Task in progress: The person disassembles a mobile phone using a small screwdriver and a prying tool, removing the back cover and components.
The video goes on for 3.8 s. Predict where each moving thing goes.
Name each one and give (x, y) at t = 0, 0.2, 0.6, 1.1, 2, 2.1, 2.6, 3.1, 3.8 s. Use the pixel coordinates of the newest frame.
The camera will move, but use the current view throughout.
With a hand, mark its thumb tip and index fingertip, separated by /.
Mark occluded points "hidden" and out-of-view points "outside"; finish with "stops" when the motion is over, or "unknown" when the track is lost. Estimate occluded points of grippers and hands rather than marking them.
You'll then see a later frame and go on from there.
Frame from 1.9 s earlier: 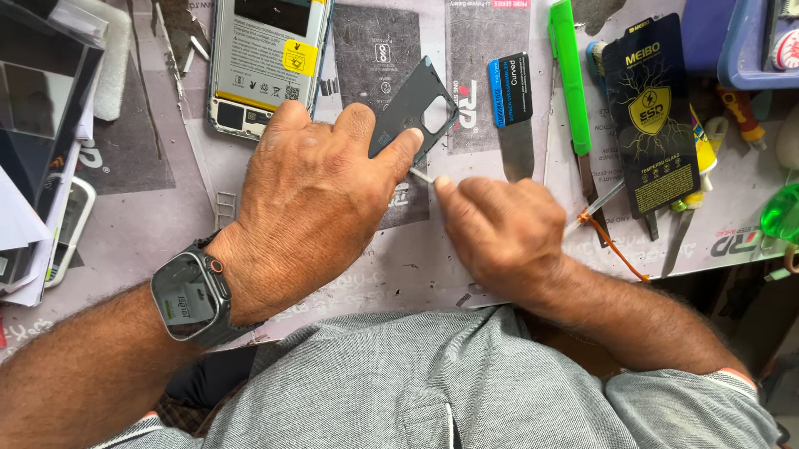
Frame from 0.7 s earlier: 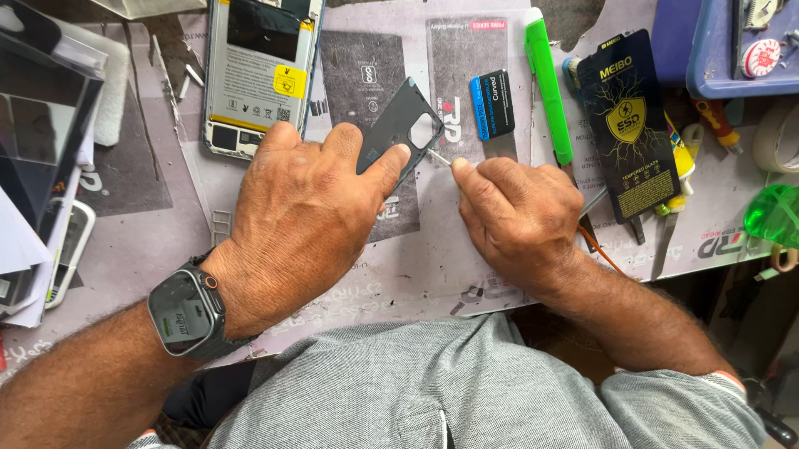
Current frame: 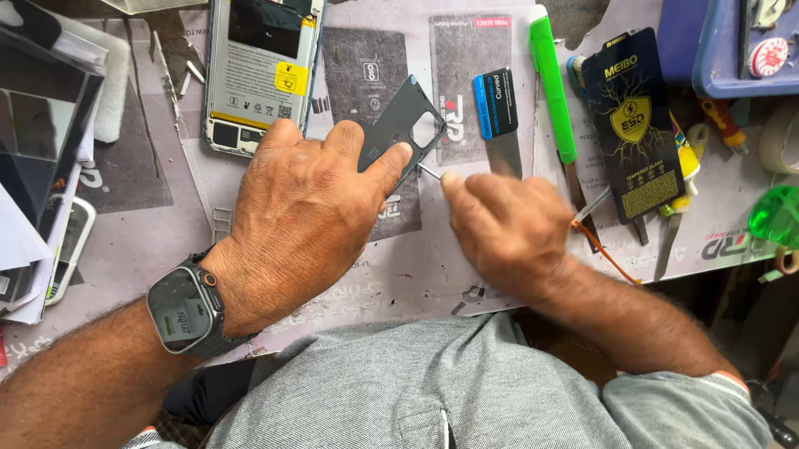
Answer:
dark grey phone back cover: (387, 132) (387, 133) (386, 132) (384, 133) (383, 135) (381, 136) (384, 137) (386, 132) (417, 165)
small green-handled screwdriver: (434, 175) (434, 175) (433, 175) (456, 147) (468, 136) (465, 141) (456, 149) (487, 125) (518, 155)
left hand: (373, 183)/(397, 147) (368, 186)/(397, 145) (371, 184)/(397, 146) (375, 195)/(397, 151) (379, 203)/(396, 153) (383, 205)/(396, 153) (378, 200)/(395, 154) (365, 185)/(397, 150) (402, 222)/(427, 169)
right hand: (459, 186)/(455, 168) (456, 191)/(449, 173) (452, 193)/(446, 176) (474, 173)/(471, 153) (480, 164)/(480, 142) (476, 165)/(476, 146) (471, 172)/(468, 153) (503, 148)/(498, 130) (443, 170)/(452, 150)

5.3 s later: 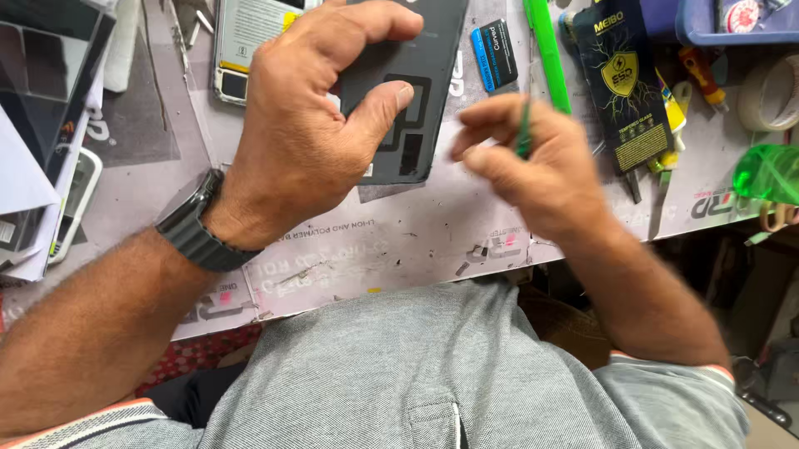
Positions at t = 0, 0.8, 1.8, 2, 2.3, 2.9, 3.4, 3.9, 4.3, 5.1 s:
dark grey phone back cover: (406, 65) (376, 48) (389, 63) (375, 64) (375, 63) (366, 71) (365, 71) (363, 75) (407, 154) (362, 48)
small green-handled screwdriver: (523, 130) (446, 177) (432, 166) (431, 162) (430, 166) (428, 166) (450, 147) (439, 164) (498, 274) (527, 112)
left hand: (398, 91)/(400, 42) (405, 112)/(366, 64) (419, 139)/(432, 106) (418, 140)/(416, 99) (419, 138)/(415, 91) (417, 147)/(397, 107) (419, 147)/(398, 106) (417, 147)/(399, 108) (443, 218)/(428, 197) (414, 128)/(380, 105)
right hand: (473, 151)/(465, 122) (453, 190)/(449, 164) (461, 191)/(442, 160) (463, 189)/(442, 157) (452, 189)/(440, 160) (451, 194)/(439, 162) (466, 165)/(460, 140) (465, 195)/(450, 172) (492, 268)/(489, 231) (476, 125)/(504, 101)

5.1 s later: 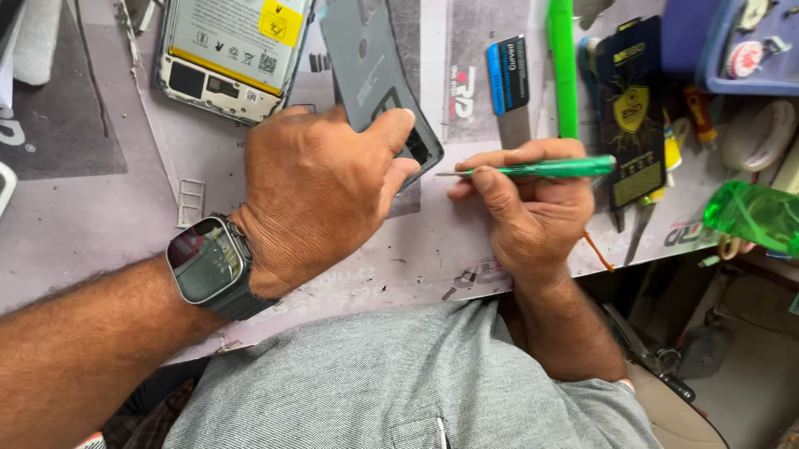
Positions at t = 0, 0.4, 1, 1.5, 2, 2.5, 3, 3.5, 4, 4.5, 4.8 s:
small green-handled screwdriver: (539, 168) (526, 167) (507, 196) (507, 191) (498, 208) (505, 197) (505, 204) (502, 201) (511, 194) (503, 204) (506, 203)
left hand: (422, 170)/(389, 143) (422, 165)/(396, 128) (424, 158)/(391, 133) (420, 159)/(388, 138) stops
right hand: (484, 171)/(517, 151) (477, 167)/(511, 149) (459, 179)/(493, 166) (456, 182)/(491, 169) (456, 183)/(487, 172) (450, 185)/(488, 174) (461, 178)/(496, 165) (454, 183)/(491, 175) (458, 182)/(494, 170) (456, 180)/(495, 170) (450, 186)/(489, 177)

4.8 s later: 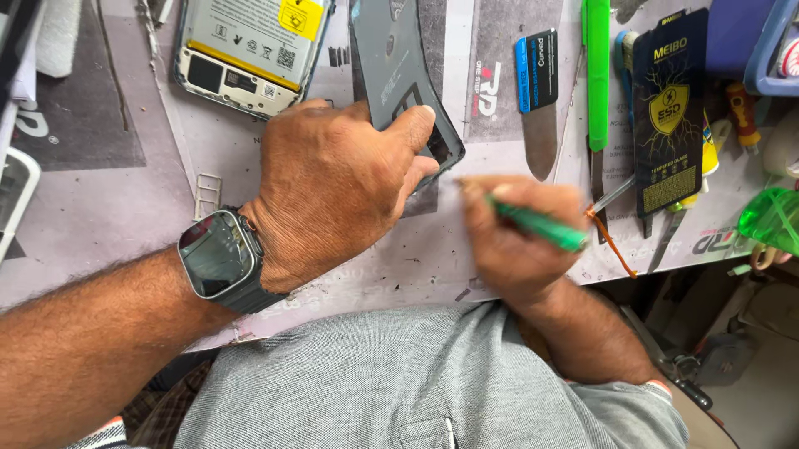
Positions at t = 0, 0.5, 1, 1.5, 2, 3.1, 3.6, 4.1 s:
small green-handled screwdriver: (524, 218) (522, 221) (532, 211) (537, 199) (534, 205) (533, 202) (533, 205) (541, 197)
right hand: (466, 198)/(508, 191) (475, 192)/(516, 184) (474, 192)/(515, 186) (478, 185)/(518, 178) (479, 180)/(521, 172) (477, 184)/(518, 179) (477, 188)/(518, 180) (486, 180)/(526, 175)

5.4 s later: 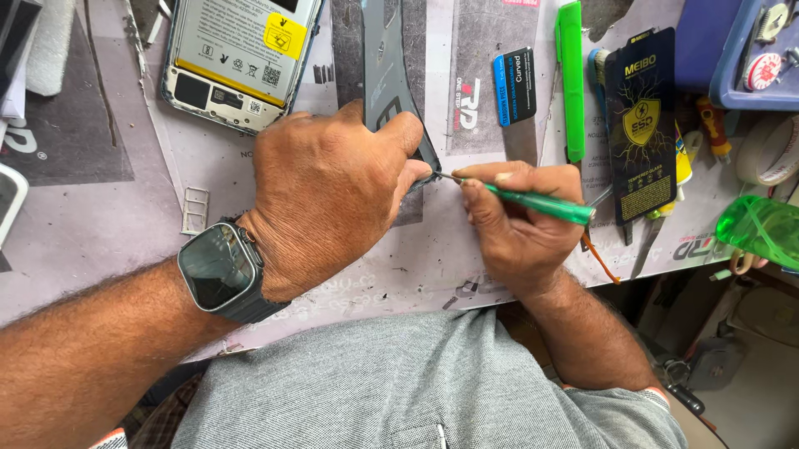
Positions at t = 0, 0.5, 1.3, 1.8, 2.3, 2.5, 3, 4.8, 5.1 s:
dark grey phone back cover: (386, 81) (386, 80) (389, 76) (390, 76) (389, 73) (391, 75) (385, 74) (400, 81) (406, 80)
small green-handled screwdriver: (524, 198) (533, 195) (520, 211) (521, 208) (518, 208) (517, 213) (554, 199) (658, 12) (489, 136)
right hand: (475, 192)/(513, 180) (479, 186)/(518, 174) (477, 193)/(512, 182) (473, 191)/(508, 180) (474, 191)/(510, 180) (472, 191)/(509, 182) (494, 185)/(535, 177) outside/(610, 12) (465, 135)/(481, 133)

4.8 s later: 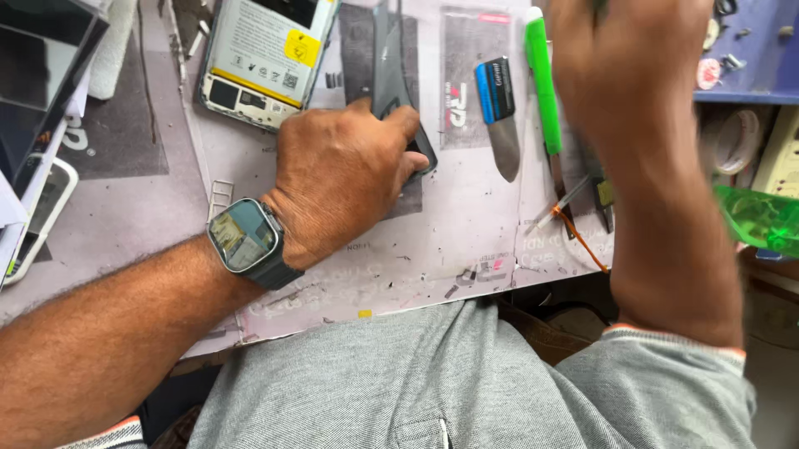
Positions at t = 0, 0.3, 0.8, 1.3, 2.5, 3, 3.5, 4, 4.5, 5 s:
dark grey phone back cover: (391, 81) (396, 79) (391, 85) (377, 82) (377, 79) (380, 80) (381, 80) (379, 82) (380, 90) (377, 72)
small green-handled screwdriver: (599, 7) (472, 126) (464, 137) (562, 159) (512, 170) (511, 166) (505, 174) (507, 179) (434, 202) (490, 190)
left hand: (426, 170)/(393, 141) (420, 154)/(396, 139) (383, 151)/(387, 140) (409, 154)/(384, 142) (418, 167)/(386, 143) (420, 166)/(385, 147) (419, 165)/(386, 145) (413, 165)/(383, 148) (382, 152)/(383, 148) (403, 131)/(398, 127)
right hand: outside/(561, 11) (451, 127)/(465, 125) (450, 143)/(466, 132) (509, 155)/(504, 170) (465, 173)/(484, 162) (463, 169)/(480, 159) (452, 176)/(469, 164) (461, 168)/(481, 159) (441, 200)/(423, 170) (448, 186)/(460, 153)

